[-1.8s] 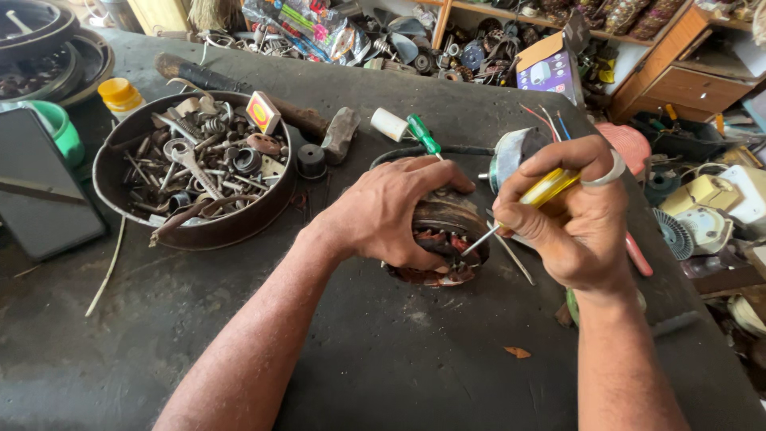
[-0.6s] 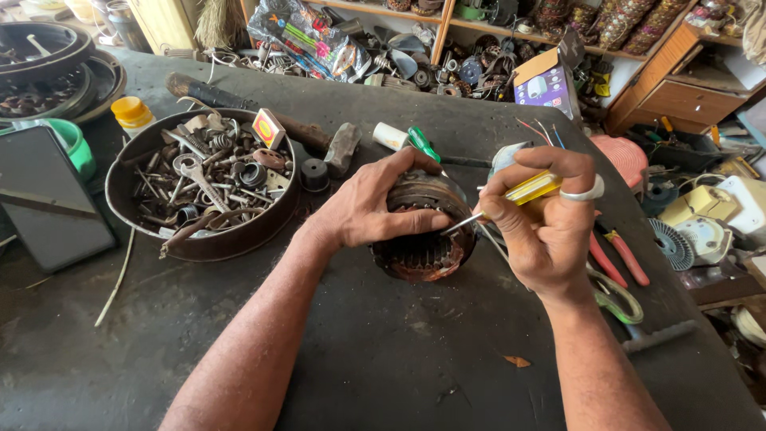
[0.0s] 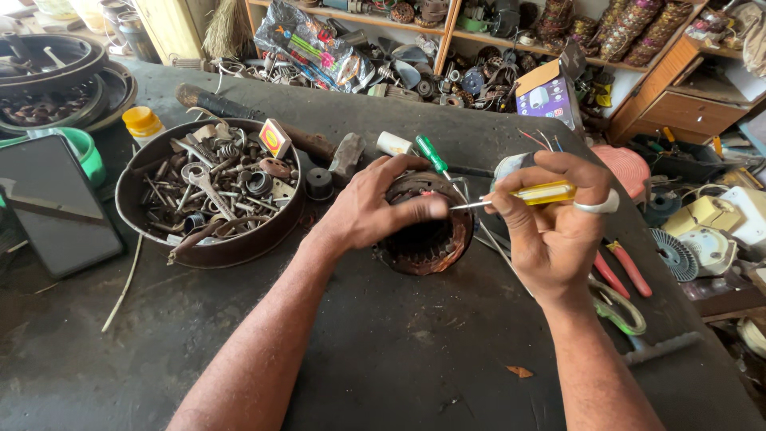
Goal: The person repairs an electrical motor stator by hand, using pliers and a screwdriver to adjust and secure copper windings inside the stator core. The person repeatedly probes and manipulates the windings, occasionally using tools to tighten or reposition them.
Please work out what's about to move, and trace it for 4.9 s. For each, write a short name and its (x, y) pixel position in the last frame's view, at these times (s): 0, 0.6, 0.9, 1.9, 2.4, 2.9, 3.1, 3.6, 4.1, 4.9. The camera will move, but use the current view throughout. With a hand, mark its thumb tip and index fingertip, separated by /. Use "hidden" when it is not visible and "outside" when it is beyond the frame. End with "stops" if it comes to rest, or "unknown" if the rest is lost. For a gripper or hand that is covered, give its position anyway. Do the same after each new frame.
yellow-handled screwdriver: (521, 198) (504, 208) (488, 211) (456, 224) (479, 212) (470, 216) (468, 218) (462, 216) (470, 218) (470, 224)
left hand: (439, 212)/(421, 163) (441, 224)/(418, 164) (438, 219)/(419, 165) (421, 204)/(407, 161) (429, 209)/(431, 163) (435, 195)/(443, 177) (433, 195)/(442, 177) (424, 191)/(440, 176) (425, 187)/(433, 176) (435, 202)/(434, 187)
right hand: (500, 196)/(546, 168) (484, 202)/(514, 181) (467, 210)/(478, 180) (449, 205)/(443, 198) (448, 206)/(463, 190) (444, 207)/(455, 186) (445, 205)/(453, 188) (444, 203)/(452, 183) (432, 215)/(444, 184) (434, 220)/(445, 183)

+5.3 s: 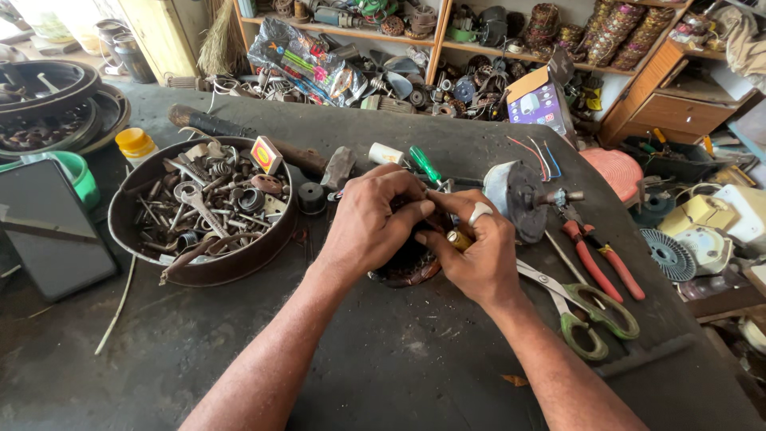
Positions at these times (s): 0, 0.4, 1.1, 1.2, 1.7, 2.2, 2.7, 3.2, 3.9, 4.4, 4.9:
yellow-handled screwdriver: (456, 237) (460, 235) (453, 228) (454, 227) (454, 227) (462, 225) (455, 224) (462, 225) (479, 219) (457, 260) (449, 300)
left hand: (427, 205)/(419, 197) (396, 165)/(394, 160) (416, 219)/(416, 201) (415, 216)/(417, 200) (413, 213)/(415, 199) (415, 211)/(420, 197) (415, 210)/(431, 196) (421, 212)/(419, 194) (419, 188)/(416, 180) (409, 184)/(398, 178) (388, 239)/(402, 171)
right hand: (421, 234)/(430, 196) (426, 232)/(433, 196) (431, 220)/(445, 210) (432, 219)/(443, 209) (432, 216)/(436, 203) (431, 216)/(457, 195) (430, 217)/(455, 195) (428, 221)/(436, 193) (449, 206)/(450, 206) (481, 254)/(476, 226) (582, 246)/(598, 221)

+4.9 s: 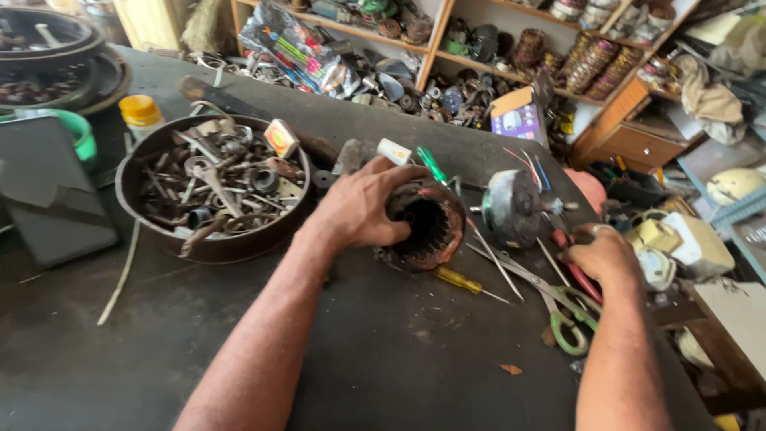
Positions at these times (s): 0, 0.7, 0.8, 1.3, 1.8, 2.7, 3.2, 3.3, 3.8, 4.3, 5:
red-handled pliers: (574, 263) (504, 222) (503, 229) (488, 231) (487, 213) (554, 213) (596, 275) stops
left hand: (405, 230)/(424, 168) (405, 227)/(422, 169) (404, 225)/(422, 169) (403, 224)/(422, 170) (397, 219)/(416, 168) (395, 217)/(411, 162) (417, 214)/(420, 174) (421, 214)/(425, 177) (432, 208)/(430, 184) (437, 208)/(438, 184) (427, 206)/(429, 182)
right hand: (563, 256)/(578, 235) (508, 235)/(499, 192) (504, 243)/(501, 196) (490, 237)/(468, 200) (488, 230)/(486, 192) (546, 220)/(548, 208) (582, 214)/(586, 206) (533, 206)/(537, 191) (445, 218)/(453, 189) (451, 222)/(455, 190) (439, 226)/(456, 190)

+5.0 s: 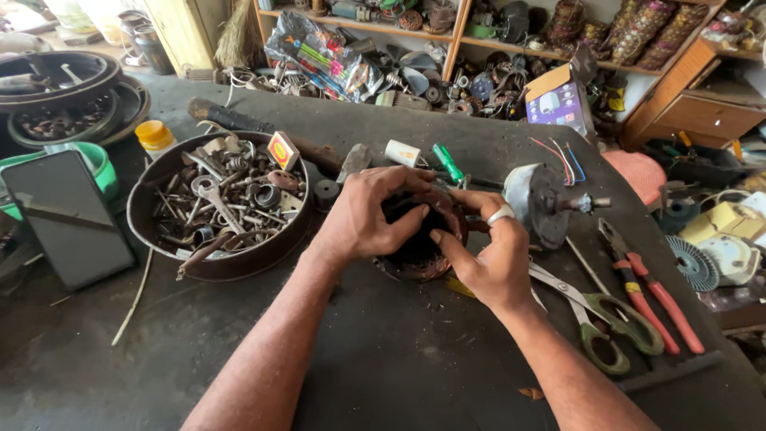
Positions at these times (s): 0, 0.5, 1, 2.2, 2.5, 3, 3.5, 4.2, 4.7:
red-handled pliers: (636, 277) (636, 277) (636, 277) (636, 277) (636, 277) (636, 277) (636, 277) (681, 231) (509, 240)
left hand: (422, 212)/(423, 186) (427, 192)/(423, 182) (427, 203)/(417, 194) (407, 168)/(414, 155) (404, 171)/(414, 154) (431, 221)/(420, 188) (436, 215)/(421, 184) (423, 224)/(421, 175) (431, 233)/(427, 159)
right hand: (439, 233)/(455, 192) (435, 235)/(449, 194) (438, 232)/(452, 195) (440, 230)/(454, 209) (436, 234)/(467, 168) (536, 190)/(513, 168) (515, 239)/(514, 228) (653, 226)/(667, 199) (510, 254)/(485, 210)

